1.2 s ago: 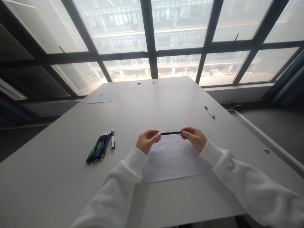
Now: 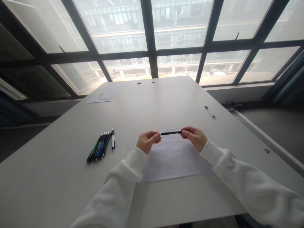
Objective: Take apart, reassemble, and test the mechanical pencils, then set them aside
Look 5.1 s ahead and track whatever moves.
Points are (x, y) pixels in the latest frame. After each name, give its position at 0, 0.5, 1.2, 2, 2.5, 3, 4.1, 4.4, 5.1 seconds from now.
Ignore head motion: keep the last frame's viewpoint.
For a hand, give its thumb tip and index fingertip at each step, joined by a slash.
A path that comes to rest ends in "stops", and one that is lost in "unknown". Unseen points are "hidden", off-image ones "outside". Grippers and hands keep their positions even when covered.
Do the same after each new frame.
black pen barrel: (171, 133) (171, 133) (172, 133) (172, 132) (171, 133) (171, 133) (175, 133) (182, 131) (176, 133)
small metal pen tip: (159, 134) (159, 134) (159, 134) (159, 134) (159, 134) (159, 134) (156, 135) (153, 134) (152, 133)
left hand: (160, 134)/(160, 136) (161, 136)/(160, 132) (160, 134)/(161, 134) (161, 134)/(160, 134) (160, 134)/(160, 135) (162, 136)/(161, 133) (157, 136)/(155, 135) (153, 135)/(152, 134) (153, 134)/(152, 133)
right hand: (183, 132)/(182, 131) (183, 132)/(182, 131) (184, 132)/(182, 131) (184, 132)/(182, 131) (184, 132)/(182, 131) (183, 132)/(182, 131) (186, 131)/(185, 130) (194, 128)/(193, 128) (185, 134)/(182, 131)

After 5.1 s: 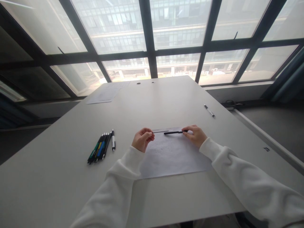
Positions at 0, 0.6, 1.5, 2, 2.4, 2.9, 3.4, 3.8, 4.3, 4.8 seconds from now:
thin pen refill: (160, 132) (167, 134) (178, 135) (178, 140) stops
small metal pen tip: (152, 133) (158, 135) (158, 137) (159, 139) (166, 142) (159, 142) (158, 142) (158, 142) (163, 141) (163, 140)
small metal spring: hidden hidden (162, 137) (162, 138) (169, 141) (174, 143) stops
left hand: (152, 134)/(151, 133) (159, 137)/(158, 134) (161, 139)/(159, 136) (161, 141)/(162, 138) (168, 145)/(171, 143) (160, 142)/(162, 141) (160, 149)/(156, 137) (159, 151)/(155, 138) (162, 146)/(164, 139) (163, 148)/(164, 138)
right hand: (184, 133)/(182, 131) (181, 136)/(177, 129) (183, 135)/(180, 136) (181, 139)/(180, 138) (174, 144)/(171, 143) (175, 143)/(174, 144) (182, 137)/(180, 137) (187, 137)/(185, 137) (182, 139)/(178, 138) (182, 141)/(181, 140)

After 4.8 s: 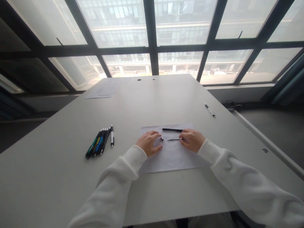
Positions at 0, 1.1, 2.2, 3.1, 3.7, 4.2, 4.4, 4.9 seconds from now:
small metal spring: (171, 141) (171, 141) (171, 141) (166, 136) stops
left hand: (161, 146)/(163, 137) (155, 144)/(152, 133) (165, 144)/(168, 143) (163, 138)/(164, 139) (162, 137)/(163, 136) (162, 138)/(164, 136) stops
right hand: (181, 140)/(180, 139) (186, 133)/(185, 128) (179, 137)/(179, 138) (182, 135)/(181, 136) (182, 136)/(181, 137) (182, 137)/(180, 137) stops

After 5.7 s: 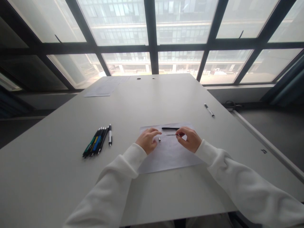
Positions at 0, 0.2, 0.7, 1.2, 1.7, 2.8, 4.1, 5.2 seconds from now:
left hand: (155, 141)/(163, 135) (158, 141)/(161, 142) (163, 138)/(162, 138) (161, 137)/(161, 133) (162, 138)/(161, 135) (164, 137)/(163, 135) (164, 139)/(167, 136) (161, 135)/(162, 136)
right hand: (179, 136)/(177, 136) (179, 136)/(177, 136) (178, 138)/(176, 138) (178, 138)/(176, 138) (178, 137)/(176, 138) (177, 137)/(175, 137) (176, 137)/(172, 137) (183, 129)/(182, 128)

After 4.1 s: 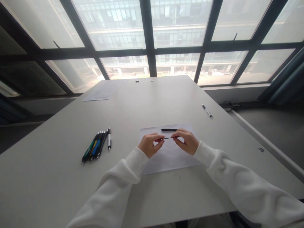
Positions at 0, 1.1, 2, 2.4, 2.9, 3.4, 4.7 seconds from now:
black pen barrel: (171, 130) (173, 129) (184, 125) (182, 127) (174, 130) (173, 130) (170, 132)
thin pen refill: (170, 138) (169, 134) (159, 133) (160, 133) (160, 134) (160, 132) hidden
small metal pen tip: (162, 139) (159, 136) (152, 135) (153, 135) (155, 135) (155, 132) (157, 133)
left hand: (164, 141)/(167, 138) (161, 137)/(162, 138) (154, 136)/(155, 136) (154, 137)/(156, 136) (158, 137)/(157, 134) (156, 134)/(156, 132) (158, 136)/(158, 134)
right hand: (176, 139)/(172, 139) (183, 131)/(181, 129) (195, 123)/(193, 122) (193, 124)/(192, 124) (186, 127)/(185, 127) (186, 128)/(184, 127) (181, 129)/(180, 129)

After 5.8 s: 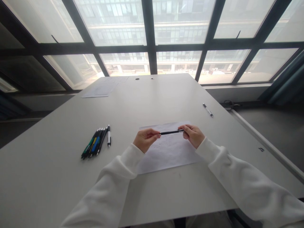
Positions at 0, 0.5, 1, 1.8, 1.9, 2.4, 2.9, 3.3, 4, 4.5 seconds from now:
right hand: (183, 126)/(180, 131) (179, 133)/(179, 131) (179, 132)/(179, 133) (180, 132)/(179, 131) (180, 131)/(179, 132) (179, 130)/(179, 132) (179, 132)/(180, 135) (180, 131)/(178, 129) (181, 128)/(180, 135) (181, 129)/(181, 133)

